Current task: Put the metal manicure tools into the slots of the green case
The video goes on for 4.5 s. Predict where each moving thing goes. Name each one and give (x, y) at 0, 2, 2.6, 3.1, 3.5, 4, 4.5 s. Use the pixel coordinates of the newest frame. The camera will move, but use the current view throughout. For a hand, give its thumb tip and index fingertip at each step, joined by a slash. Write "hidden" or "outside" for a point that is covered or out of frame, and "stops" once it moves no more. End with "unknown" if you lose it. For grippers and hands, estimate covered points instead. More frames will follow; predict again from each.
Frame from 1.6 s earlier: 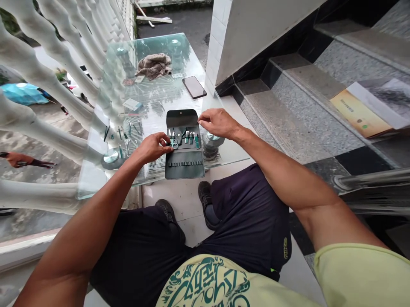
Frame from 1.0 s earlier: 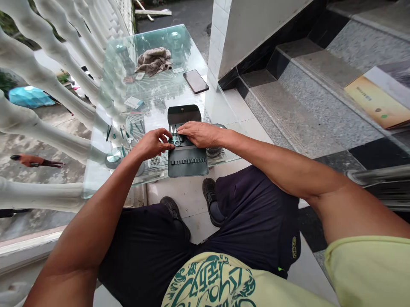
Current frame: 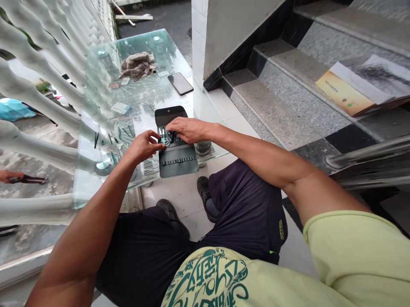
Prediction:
thin silver manicure pick: hidden (145, 95) (165, 109) (174, 139) (181, 129) (186, 119) (179, 130)
left hand: (167, 146)/(159, 140) (168, 151)/(167, 144) (166, 141)/(163, 130) (173, 148)/(179, 147) (169, 149)/(174, 149) (168, 153)/(174, 152) (170, 145)/(170, 148)
right hand: (175, 133)/(165, 134) (150, 113)/(149, 108) (163, 116)/(166, 115) (172, 142)/(176, 139) (178, 128)/(182, 132) (190, 119)/(186, 122) (181, 132)/(182, 135)

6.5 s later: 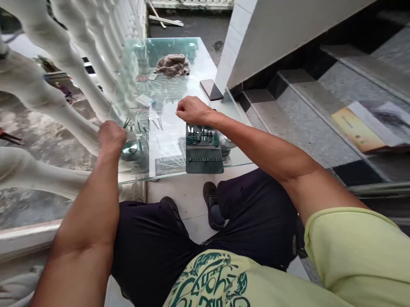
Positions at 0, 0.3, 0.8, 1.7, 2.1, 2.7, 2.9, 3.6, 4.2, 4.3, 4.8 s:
dark tweezers: (131, 120) (138, 113) (192, 136) (193, 151) (192, 152) (191, 156) (191, 155) (190, 156) (190, 156) (190, 156) (190, 160)
right hand: (178, 116)/(179, 119) (185, 115)/(191, 119) (181, 126)/(193, 127) (185, 148)/(192, 145) (191, 145)/(191, 144) (191, 147)/(188, 149) (194, 149)/(189, 150) (192, 146)/(195, 150) (195, 146)/(193, 146) (194, 147)/(192, 146) (192, 150)/(191, 149)

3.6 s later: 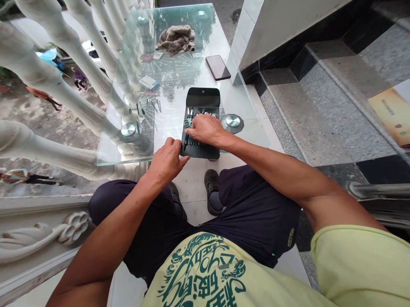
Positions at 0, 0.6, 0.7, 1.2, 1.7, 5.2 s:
dark green manicure case: (201, 124) (202, 123) (202, 124) (202, 124) (202, 124) (191, 111)
dark tweezers: (186, 141) (186, 141) (186, 141) (186, 144) (188, 147) (180, 134)
right hand: (189, 130)/(192, 134) (192, 131)/(191, 130) (192, 131)/(190, 130) (189, 135)/(189, 134) (189, 136)/(189, 136) (212, 105)/(212, 107)

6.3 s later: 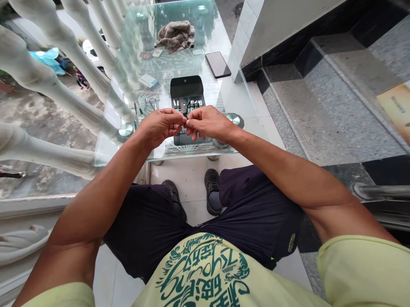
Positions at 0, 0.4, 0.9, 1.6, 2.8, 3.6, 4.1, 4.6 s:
green-handled metal nail file: (186, 119) (184, 134) (183, 144) (183, 141) (193, 133) (192, 131) (197, 138) (194, 139)
left hand: (185, 121)/(178, 120) (173, 111)/(167, 114) (172, 122)/(178, 120) (172, 125)/(180, 123) (172, 126)/(175, 127) (171, 129)/(175, 127) stops
right hand: (180, 128)/(185, 126) (180, 147)/(183, 145) (183, 152)/(182, 150) (183, 145)/(180, 146) (193, 142)/(193, 143) (193, 140)/(193, 142) (196, 148)/(197, 150) (192, 147)/(195, 148)

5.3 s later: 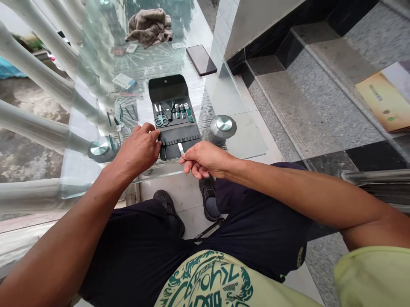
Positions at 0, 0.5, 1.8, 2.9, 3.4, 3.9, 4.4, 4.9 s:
green-handled metal nail file: (182, 151) (190, 150) (188, 151) (185, 148) (180, 138) (187, 138) (188, 148) (187, 149)
left hand: (159, 141)/(162, 138) (158, 141)/(161, 138) (159, 144)/(162, 142) (175, 131)/(172, 137) (182, 130)/(173, 138) (179, 125)/(173, 134) (180, 139)/(174, 141) (177, 140)/(173, 139)
right hand: (179, 160)/(180, 162) (189, 161)/(190, 162) (189, 162)/(189, 165) (184, 159)/(186, 164) (182, 149)/(181, 142) (187, 146)/(183, 150) (190, 157)/(187, 165) (191, 158)/(185, 156)

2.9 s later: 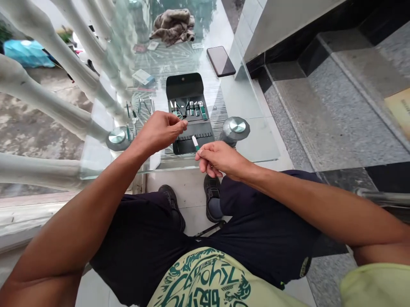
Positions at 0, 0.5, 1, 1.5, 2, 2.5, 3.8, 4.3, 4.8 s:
green-handled metal nail file: (196, 145) (193, 134) (199, 135) (199, 146) (198, 146) (195, 148) (193, 153) stops
left hand: (190, 127)/(185, 132) (196, 126)/(186, 133) (193, 121)/(186, 130) (192, 135)/(187, 136) (189, 136)/(186, 135) (187, 133)/(185, 135) (181, 114)/(181, 111) (180, 112)/(183, 106) (177, 112)/(183, 104)
right hand: (195, 155)/(196, 160) (194, 145)/(194, 138) (200, 142)/(195, 146) (201, 153)/(197, 161) (202, 154)/(196, 152) (200, 157)/(200, 159) (198, 160)/(196, 164) (201, 135)/(202, 139) (199, 123)/(183, 117)

